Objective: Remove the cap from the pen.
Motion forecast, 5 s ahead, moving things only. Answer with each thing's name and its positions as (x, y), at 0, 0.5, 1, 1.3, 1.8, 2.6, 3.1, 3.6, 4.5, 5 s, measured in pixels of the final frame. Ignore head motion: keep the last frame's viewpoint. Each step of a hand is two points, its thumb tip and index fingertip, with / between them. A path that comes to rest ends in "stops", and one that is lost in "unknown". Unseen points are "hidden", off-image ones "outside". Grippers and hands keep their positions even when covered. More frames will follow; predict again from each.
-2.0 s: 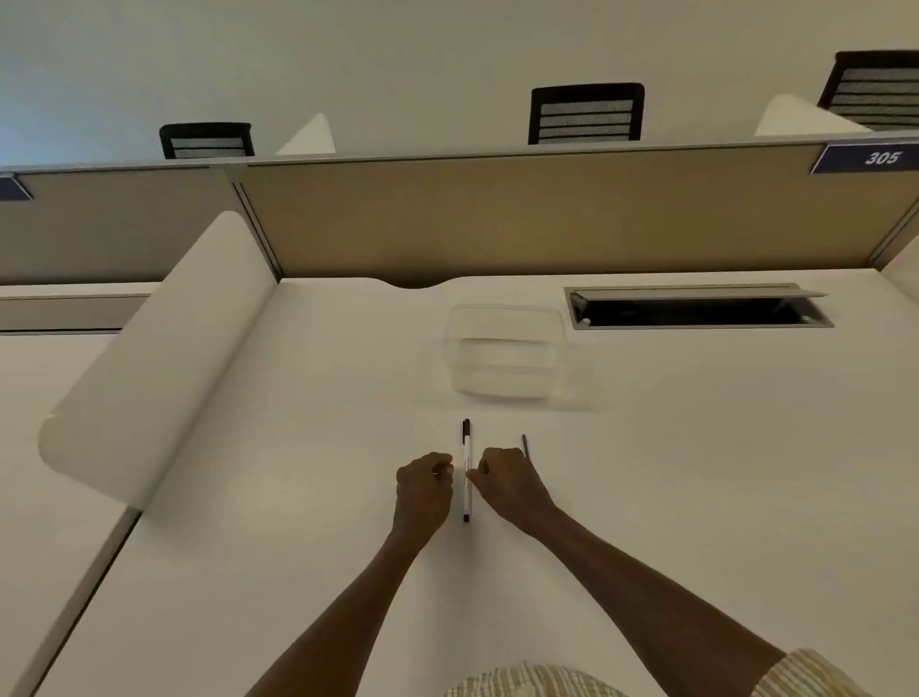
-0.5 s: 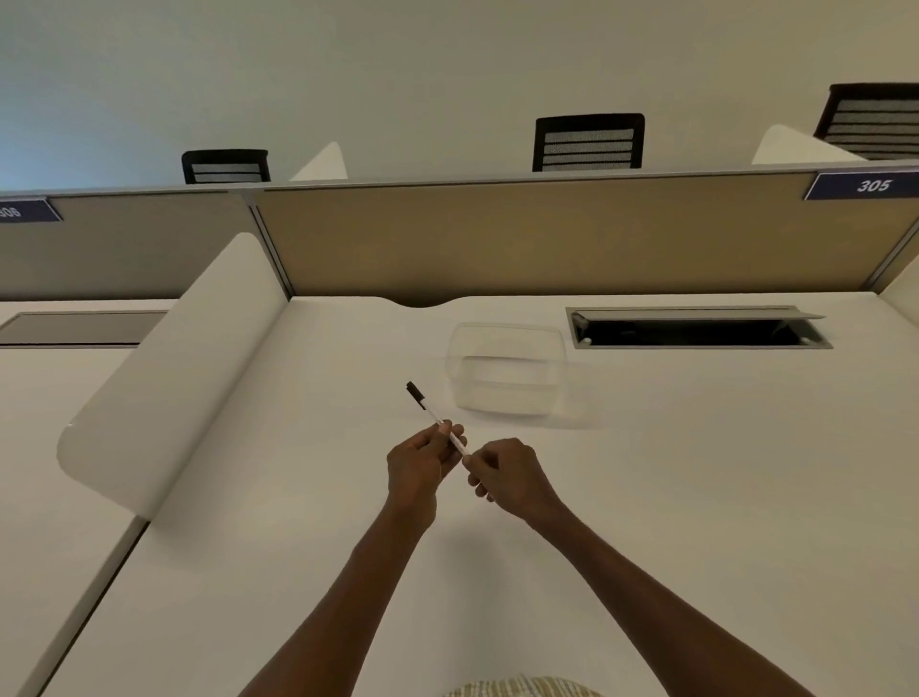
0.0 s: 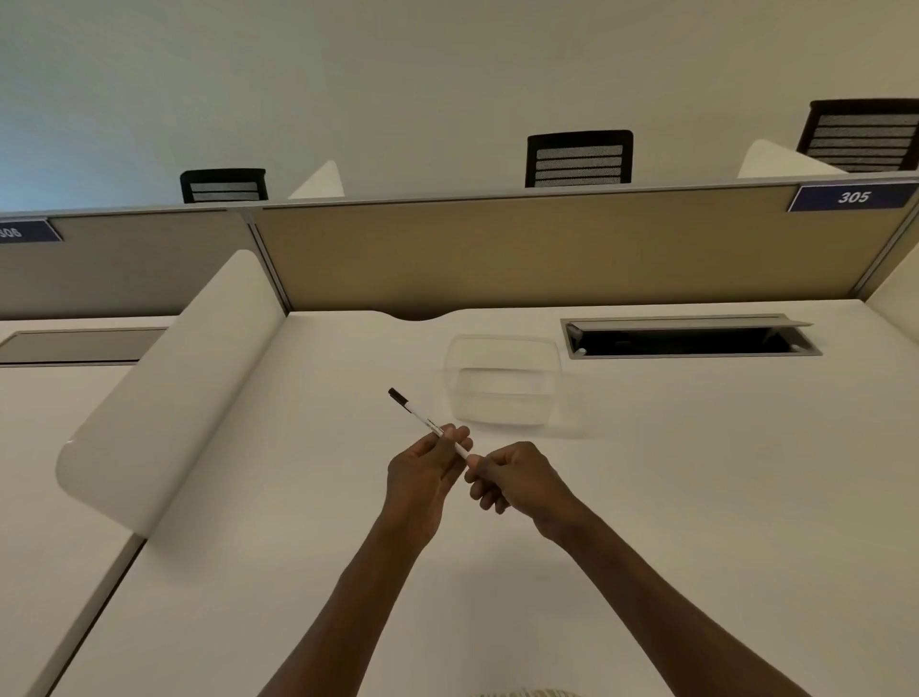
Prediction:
white pen with black cap: (434, 428) (426, 410) (420, 411) (428, 396) (422, 401) (431, 392) (429, 387) (421, 392) (423, 391) (426, 409)
left hand: (449, 432)/(458, 429) (438, 418)/(446, 408) (441, 410)/(447, 405) (438, 400)/(448, 390) (443, 403)/(447, 395) (452, 399)/(456, 390) (444, 390)/(453, 384) (447, 396)/(450, 388) (443, 398)/(448, 388) (448, 404)/(458, 405)
right hand: (468, 457)/(467, 485) (461, 440)/(455, 466) (485, 433)/(478, 447) (469, 416)/(452, 448) (484, 428)/(474, 445) (479, 414)/(473, 439) (477, 405)/(466, 437) (482, 413)/(474, 437) (471, 409)/(465, 435) (499, 431)/(488, 438)

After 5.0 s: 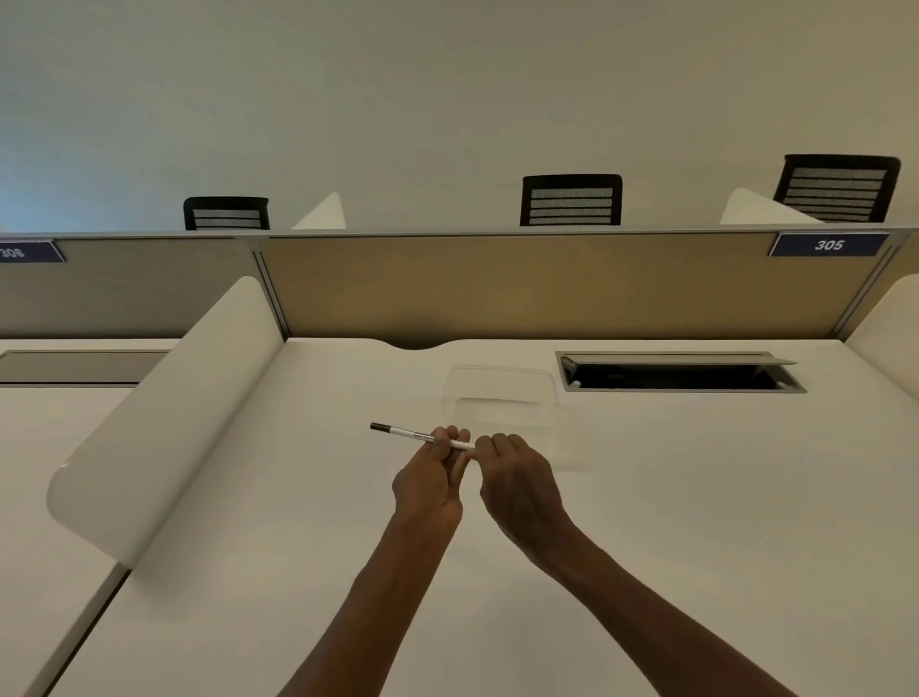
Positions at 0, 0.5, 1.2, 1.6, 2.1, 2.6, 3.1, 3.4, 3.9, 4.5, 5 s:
white pen with black cap: (428, 438) (428, 427) (426, 432) (418, 430) (422, 416) (419, 433) (427, 443) (415, 428) (409, 435) (412, 444) (412, 447)
left hand: (450, 433)/(460, 435) (440, 430)/(451, 426) (438, 432)/(449, 428) (437, 429)/(444, 423) (439, 424)/(447, 415) (441, 431)/(450, 433) (449, 441)/(453, 446) (436, 427)/(445, 428) (426, 431)/(436, 428) (430, 441)/(442, 438) (431, 443)/(440, 440)
right hand: (499, 462)/(489, 469) (474, 446)/(465, 472) (471, 435)/(463, 473) (471, 445)/(473, 469) (465, 438)/(458, 463) (475, 458)/(468, 455) (473, 459)/(471, 451) (470, 460)/(457, 429) (476, 434)/(469, 463) (479, 448)/(480, 444) (479, 459)/(476, 449)

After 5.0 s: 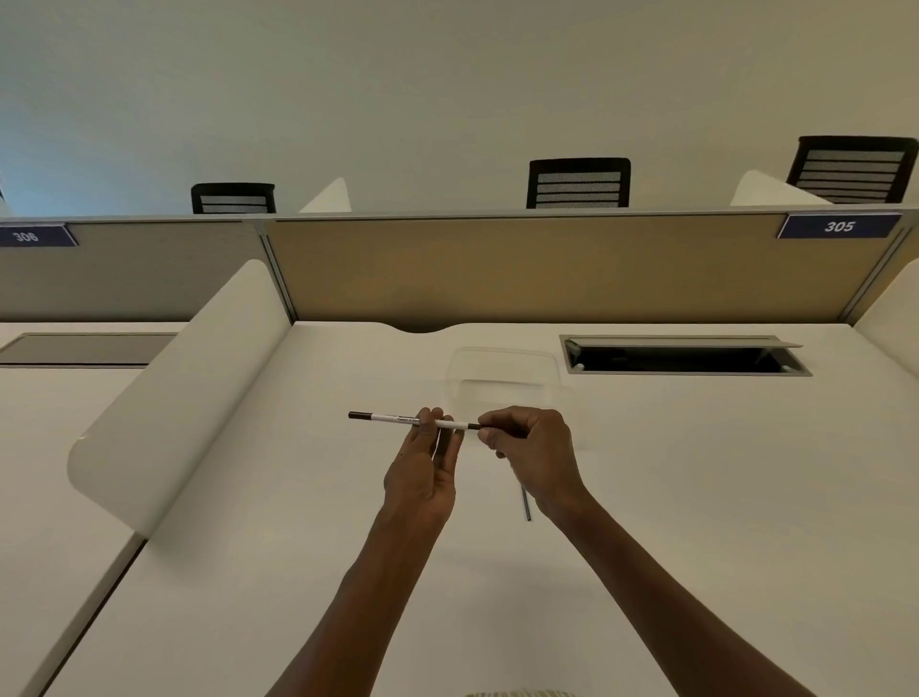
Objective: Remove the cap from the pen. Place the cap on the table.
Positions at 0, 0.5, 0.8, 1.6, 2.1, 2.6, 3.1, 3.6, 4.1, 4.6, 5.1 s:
white pen with black cap: (415, 421) (413, 420) (412, 421) (412, 423) (415, 423) (415, 426) (413, 424) (412, 425) (407, 435) (397, 444) (396, 452)
short black pen end cap: (475, 427) (475, 421) (474, 417) (474, 419) (475, 417) (475, 417) (470, 417) (475, 420) (486, 422) (501, 462) (497, 485)
left hand: (434, 417)/(442, 415) (431, 415)/(440, 413) (430, 414)/(439, 414) (426, 415)/(438, 416) (429, 415)/(440, 414) (429, 416)/(442, 417) (426, 416)/(441, 415) (427, 416)/(439, 417) (421, 423)/(435, 421) (409, 434)/(424, 430) (407, 442)/(421, 441)
right hand: (480, 433)/(477, 423) (487, 416)/(482, 423) (482, 423)/(477, 409) (480, 423)/(482, 403) (487, 421)/(482, 410) (487, 420)/(480, 408) (477, 404)/(479, 401) (492, 418)/(485, 416) (510, 429)/(502, 420) (516, 476)/(508, 476) (505, 495)/(503, 504)

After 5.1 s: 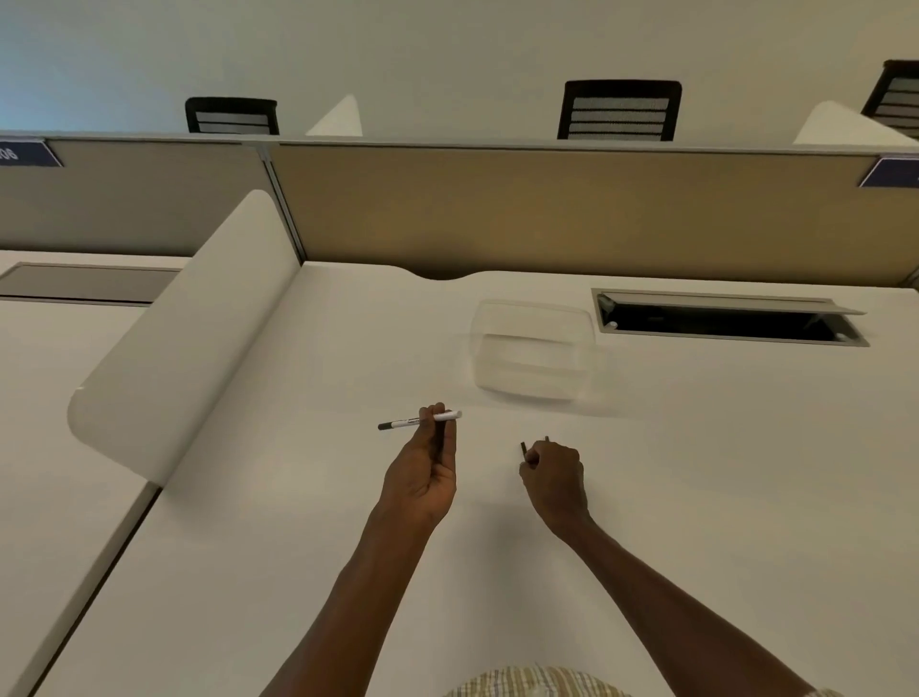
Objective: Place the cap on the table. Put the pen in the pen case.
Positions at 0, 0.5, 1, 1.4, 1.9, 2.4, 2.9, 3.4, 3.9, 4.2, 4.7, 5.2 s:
white pen with black cap: (421, 420) (422, 418) (427, 415) (457, 411) (491, 415) (539, 407) (542, 413) (494, 432) (483, 436) (476, 436) (477, 434) (478, 420)
left hand: (434, 410)/(447, 408) (433, 408)/(448, 407) (439, 407)/(453, 406) (461, 403)/(475, 407) (495, 407)/(508, 412) (456, 434)/(460, 437) (450, 479)/(420, 443) stops
right hand: (532, 464)/(529, 472) (516, 474)/(525, 476) (523, 470)/(529, 473) (499, 410)/(494, 424) (501, 407)/(492, 402) (547, 408)/(546, 408) (565, 407)/(582, 396) (499, 422)/(502, 400) (485, 429)/(483, 406) (477, 432)/(471, 410) (479, 427)/(474, 405) (481, 408)/(481, 382)

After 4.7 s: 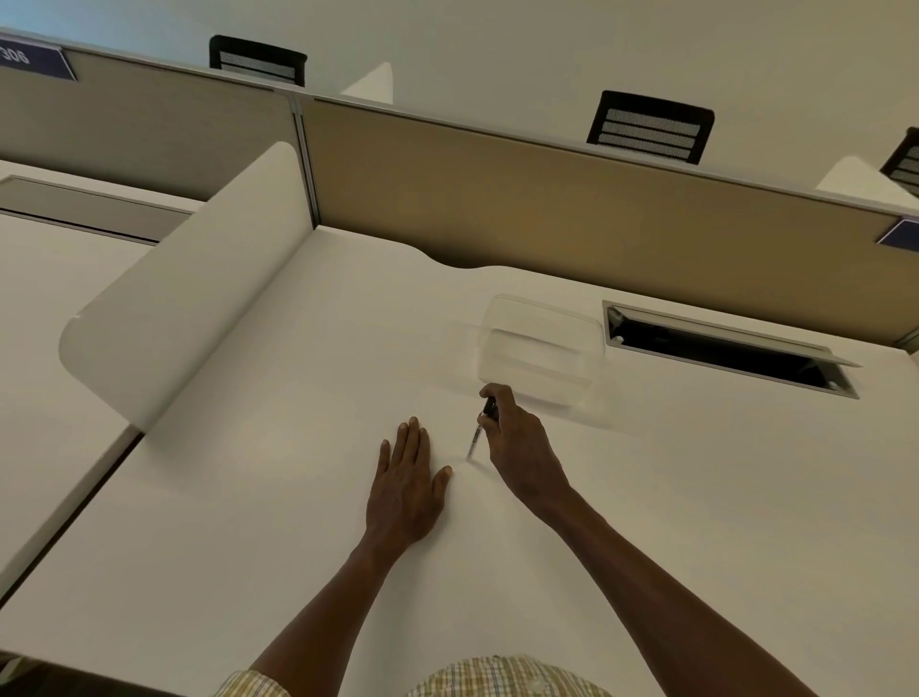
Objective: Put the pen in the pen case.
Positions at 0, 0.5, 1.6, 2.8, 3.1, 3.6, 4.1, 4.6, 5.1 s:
white pen with black cap: (481, 427) (486, 412) (500, 382) (475, 385) (451, 383) (423, 373) (416, 387) (422, 391) (436, 381)
half-empty pen refill: hidden (468, 448) (468, 412) (468, 412) (468, 412) (468, 412) (468, 402) (465, 407) (514, 331)
left hand: (443, 466)/(418, 426) (443, 467)/(418, 426) (443, 465)/(416, 426) (466, 401)/(468, 382) (447, 400)/(448, 386) (429, 385)/(434, 379) (421, 397)/(422, 391) (427, 401)/(427, 393) (440, 391)/(442, 387)
right hand: (484, 420)/(482, 397) (490, 402)/(495, 375) (503, 377)/(511, 351) (474, 381)/(482, 351) (488, 374)/(491, 358) (483, 416)/(492, 432) (465, 413)/(477, 422) (469, 421)/(481, 429) (522, 349)/(528, 355)

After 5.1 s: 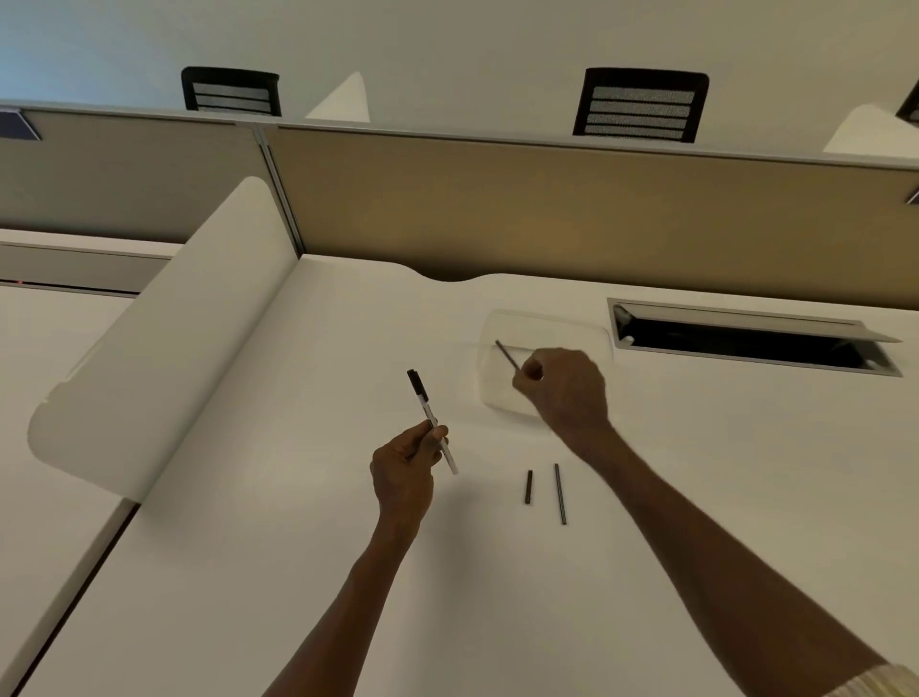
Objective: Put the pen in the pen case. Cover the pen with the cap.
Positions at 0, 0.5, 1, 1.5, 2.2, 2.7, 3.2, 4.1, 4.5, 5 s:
white pen with black cap: (432, 421) (433, 429) (443, 429) (438, 443) (438, 461) (435, 449) (438, 446) (448, 450) (466, 459) (479, 468)
half-empty pen refill: (510, 359) (533, 363) (535, 361) (547, 360) stops
full blue pen refill: (560, 493) (560, 493) (560, 493) (560, 493) (555, 472) (551, 452) (510, 447) (510, 454) (503, 448) (502, 450)
left hand: (438, 432)/(440, 427) (438, 440)/(441, 434) (447, 439)/(455, 431) (443, 450)/(450, 444) (454, 473)/(453, 465) (447, 454)/(455, 450) (449, 449)/(456, 447) (461, 454)/(468, 449) (476, 464)/(484, 463) (484, 470)/(497, 474)
right hand: (521, 377)/(529, 382) (549, 365)/(550, 362) (549, 347)/(551, 353) (573, 424)/(574, 433) (570, 496)/(576, 500) (565, 485)/(570, 497) (539, 488)/(535, 493) (540, 492)/(535, 496) (507, 485)/(512, 463) (506, 482)/(507, 473)

